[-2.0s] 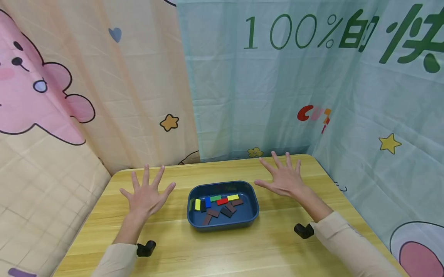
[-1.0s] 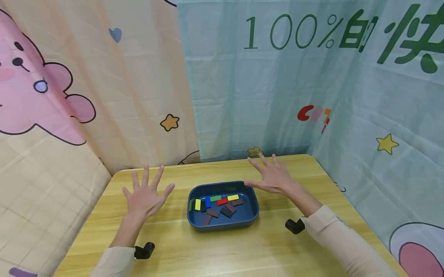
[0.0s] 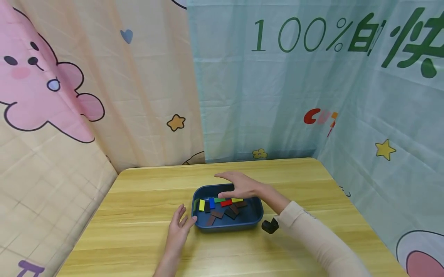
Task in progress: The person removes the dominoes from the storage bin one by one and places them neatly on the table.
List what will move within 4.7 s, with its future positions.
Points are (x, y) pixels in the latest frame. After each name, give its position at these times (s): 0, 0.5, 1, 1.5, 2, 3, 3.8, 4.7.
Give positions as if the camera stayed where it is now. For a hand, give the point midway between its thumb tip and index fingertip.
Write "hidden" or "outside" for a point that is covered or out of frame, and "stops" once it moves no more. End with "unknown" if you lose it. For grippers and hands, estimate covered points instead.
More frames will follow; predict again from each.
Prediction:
yellow domino: (202, 205) (202, 205) (202, 205) (202, 205) (201, 208) (210, 202) (226, 192) (251, 182)
right hand: (215, 186) (205, 195) (201, 203) (197, 208) (197, 210) (203, 201) (220, 191) (246, 180)

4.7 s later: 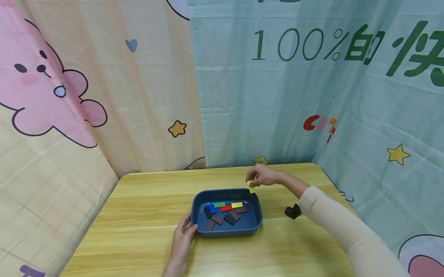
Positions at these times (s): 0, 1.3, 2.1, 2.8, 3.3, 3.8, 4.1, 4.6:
yellow domino: (251, 187) (267, 192) stops
right hand: (247, 185) (264, 189) (266, 192) (259, 183) (247, 184) (230, 188) (221, 190) (207, 201)

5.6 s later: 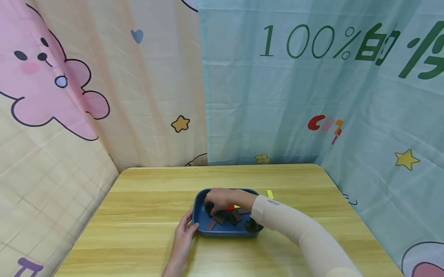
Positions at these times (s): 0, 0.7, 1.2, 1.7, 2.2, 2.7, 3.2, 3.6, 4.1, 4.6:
black domino: (209, 209) (207, 208) (213, 199) (226, 193) (246, 188) (267, 186) (279, 192) (281, 195) stops
right hand: (206, 213) (204, 213) (209, 202) (224, 195) (242, 190) (263, 184) (276, 189) stops

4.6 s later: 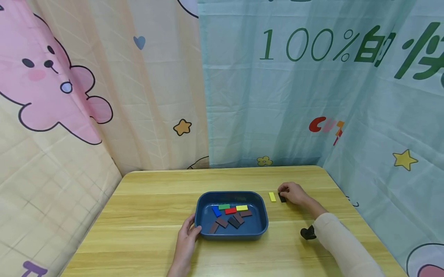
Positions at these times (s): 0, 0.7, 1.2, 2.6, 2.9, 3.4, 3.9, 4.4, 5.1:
brown domino: (214, 228) (214, 228) (214, 228) (214, 228) (214, 228) (214, 228) (214, 227) (213, 224) (219, 208)
right hand: (279, 193) (271, 187) (261, 184) (223, 198) (215, 204) (210, 216) (211, 226) (213, 223) (220, 207)

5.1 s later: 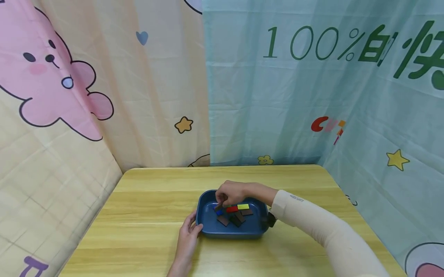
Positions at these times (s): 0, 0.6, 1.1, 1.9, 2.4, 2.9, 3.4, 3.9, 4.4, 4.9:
brown domino: (219, 208) (231, 194) (244, 185) (263, 179) (278, 183) (290, 192) (291, 195) stops
right hand: (220, 207) (233, 195) (246, 188) (265, 183) (280, 187) (291, 196) (292, 199) (296, 197) (291, 193) (277, 188)

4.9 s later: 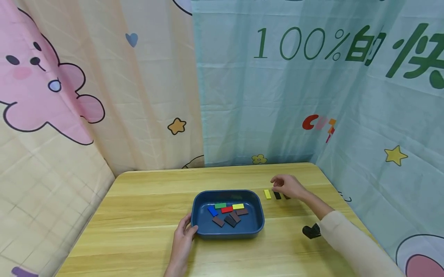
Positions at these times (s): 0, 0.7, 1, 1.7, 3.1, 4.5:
brown domino: (219, 222) (219, 222) (219, 222) (219, 222) (217, 220) (222, 212)
right hand: (271, 187) (248, 185) (240, 187) (224, 195) (214, 224) (215, 210)

